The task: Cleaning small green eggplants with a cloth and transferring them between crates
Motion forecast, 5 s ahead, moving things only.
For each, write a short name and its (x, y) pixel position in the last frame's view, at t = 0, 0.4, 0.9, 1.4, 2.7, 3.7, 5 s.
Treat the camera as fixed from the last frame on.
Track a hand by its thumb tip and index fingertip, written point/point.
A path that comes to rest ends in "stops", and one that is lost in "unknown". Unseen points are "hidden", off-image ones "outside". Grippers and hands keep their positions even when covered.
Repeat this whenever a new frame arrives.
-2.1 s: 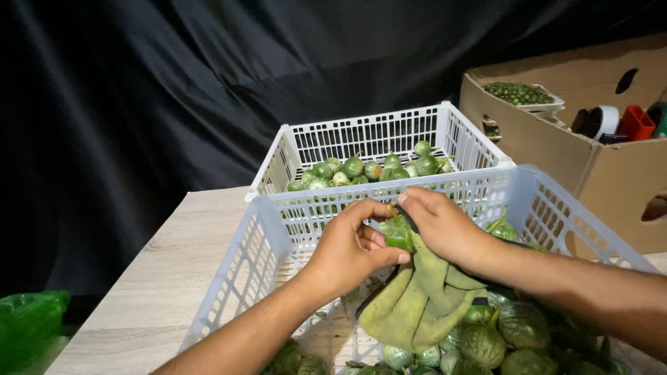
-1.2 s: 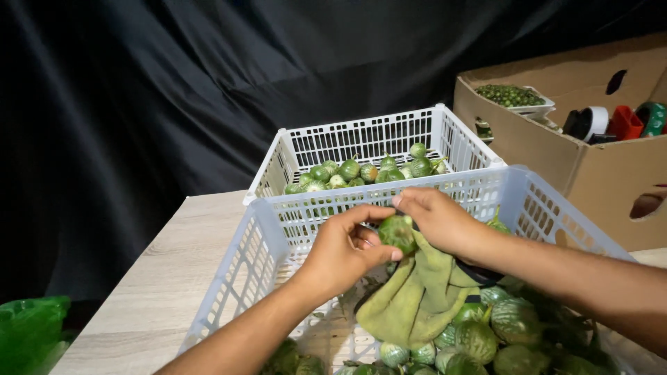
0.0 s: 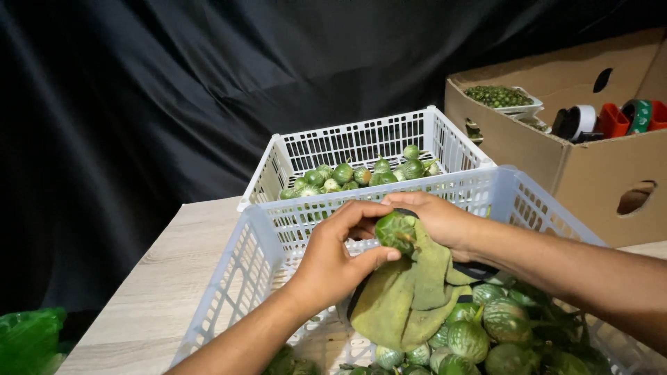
small green eggplant: (396, 231) (394, 228) (397, 232) (381, 213) (375, 218) (386, 232) (383, 227)
left hand: (400, 254)/(390, 207) (391, 246)/(393, 197) (388, 245)/(397, 212) (386, 230)/(367, 205) (376, 233)/(366, 207) (391, 253)/(381, 218) (380, 244)/(376, 216)
right hand: (386, 208)/(376, 214) (386, 199)/(373, 208) (387, 197)/(375, 210) stops

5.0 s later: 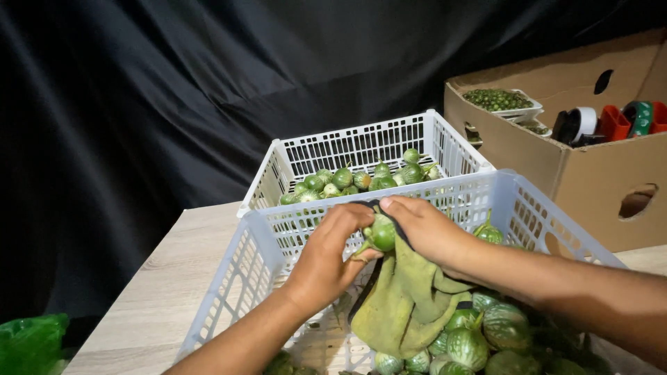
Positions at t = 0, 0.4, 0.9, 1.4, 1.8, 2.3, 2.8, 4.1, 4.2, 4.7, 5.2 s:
small green eggplant: (381, 232) (377, 230) (369, 216) (364, 226) (372, 231) (372, 223) (377, 206) (368, 217) (372, 217) (364, 225) (359, 232)
left hand: (379, 250)/(375, 221) (375, 248)/(369, 219) (372, 235)/(354, 190) (379, 241)/(363, 219) (381, 252)/(371, 221) (366, 237)/(382, 211) (369, 229)/(367, 211) (375, 235)/(359, 199) (375, 230)/(362, 197) (358, 214)/(364, 206) (355, 212)/(358, 219)
right hand: (390, 201)/(374, 207) (387, 201)/(370, 206) (382, 204)/(368, 223) (375, 219)/(361, 204) (376, 209)/(361, 197) (380, 195)/(371, 206) (392, 191)/(384, 188) (382, 192)/(370, 187) (390, 185)/(381, 179) (379, 195)/(372, 201) (377, 219)/(360, 210)

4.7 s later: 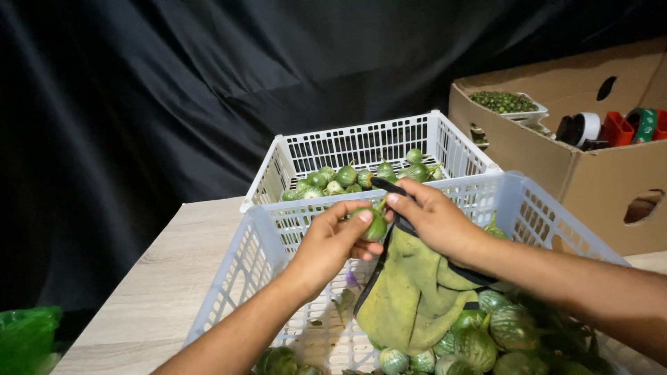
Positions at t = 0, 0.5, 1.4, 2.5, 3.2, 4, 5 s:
green and grey cloth: (415, 289) (415, 296) (418, 309) (434, 279) (403, 302) stops
small green eggplant: (371, 224) (366, 231) (309, 190) hidden hidden hidden hidden
left hand: (366, 213)/(372, 205) (362, 211)/(364, 218) (315, 187)/(298, 177) (392, 159)/(387, 154) (390, 176)/(375, 181) (291, 285)/(302, 278) outside/(321, 346)
right hand: (387, 194)/(379, 200) (385, 218)/(368, 209) (392, 270)/(390, 270) (394, 231)/(390, 235) (390, 196)/(384, 184) outside outside

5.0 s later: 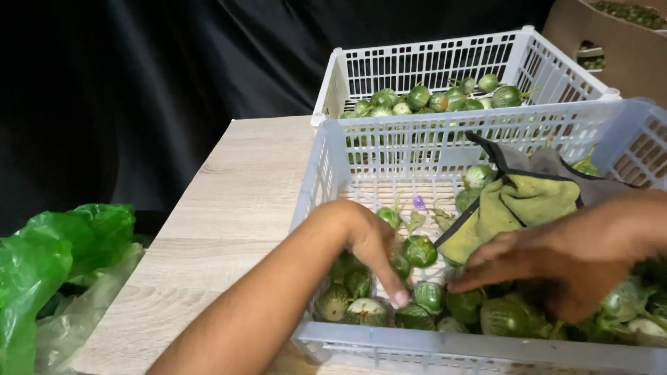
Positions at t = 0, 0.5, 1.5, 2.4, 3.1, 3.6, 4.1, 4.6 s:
green and grey cloth: (521, 203) (521, 203) (521, 203) (522, 206) (515, 212) (514, 218) stops
small green eggplant: hidden hidden hidden (466, 149) (463, 143) (459, 153) (456, 156) (476, 163)
left hand: (404, 306)/(396, 249) (430, 340)/(418, 243) (453, 302)/(437, 270) (483, 160)/(458, 136) (477, 148)/(453, 123) (482, 170)/(455, 139) (477, 174)/(455, 142) (486, 190)/(469, 150)
right hand: (563, 311)/(449, 289) (505, 333)/(433, 270) (487, 289)/(444, 239) (520, 123)/(498, 108) (490, 113)/(472, 111) (482, 139)/(463, 135) (475, 139)/(456, 143) (482, 133)/(467, 147)

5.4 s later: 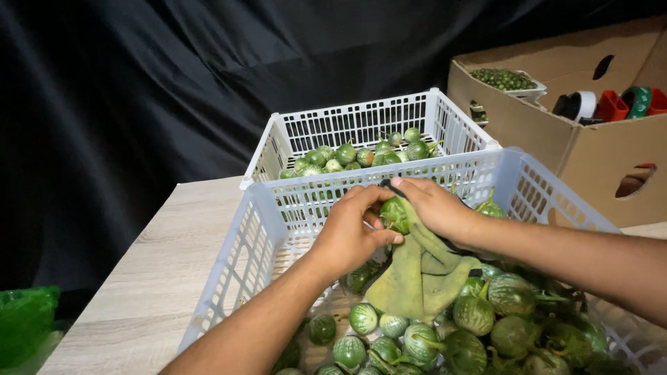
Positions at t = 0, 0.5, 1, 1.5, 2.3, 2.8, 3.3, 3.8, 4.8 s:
small green eggplant: (395, 215) (391, 201) (395, 217) (381, 214) (383, 213) (402, 216) (383, 215) (404, 217) (398, 222)
left hand: (399, 239)/(392, 197) (404, 217)/(382, 181) (404, 239)/(393, 202) (396, 230)/(378, 205) (398, 225)/(377, 210) (402, 234)/(398, 198) (397, 230)/(380, 208) (407, 235)/(401, 196) (407, 239)/(391, 210)
right hand: (397, 178)/(384, 193) (399, 173)/(383, 186) (394, 181)/(383, 198) (383, 197)/(383, 201) (385, 196)/(387, 197) (399, 183)/(390, 191) (387, 201)/(381, 204) (401, 174)/(390, 188) (393, 179)/(385, 195)

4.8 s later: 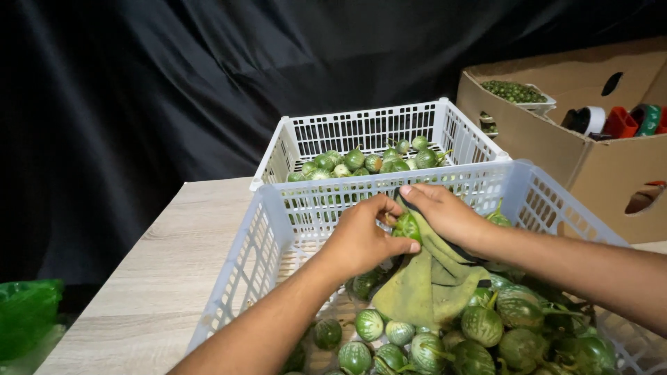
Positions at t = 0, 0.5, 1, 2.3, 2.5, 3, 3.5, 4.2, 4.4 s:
green and grey cloth: (429, 277) (429, 282) (432, 278) (426, 285) (420, 285) (421, 288) (425, 284) stops
small green eggplant: (406, 229) (393, 223) (413, 217) hidden hidden hidden hidden hidden hidden
left hand: (415, 246)/(399, 217) (408, 234)/(391, 216) (409, 228)/(402, 197) (394, 245)/(379, 243) (383, 241)/(373, 245) (391, 239)/(379, 241) (391, 254)/(377, 255) (399, 243)/(387, 261) (396, 254)/(384, 263)
right hand: (402, 186)/(393, 202) (393, 202)/(391, 213) (406, 181)/(400, 204) (379, 239)/(379, 228) (381, 236)/(381, 228) (379, 259)/(379, 231) (386, 260)/(381, 223) (398, 231)/(381, 224) (397, 261)/(384, 230)

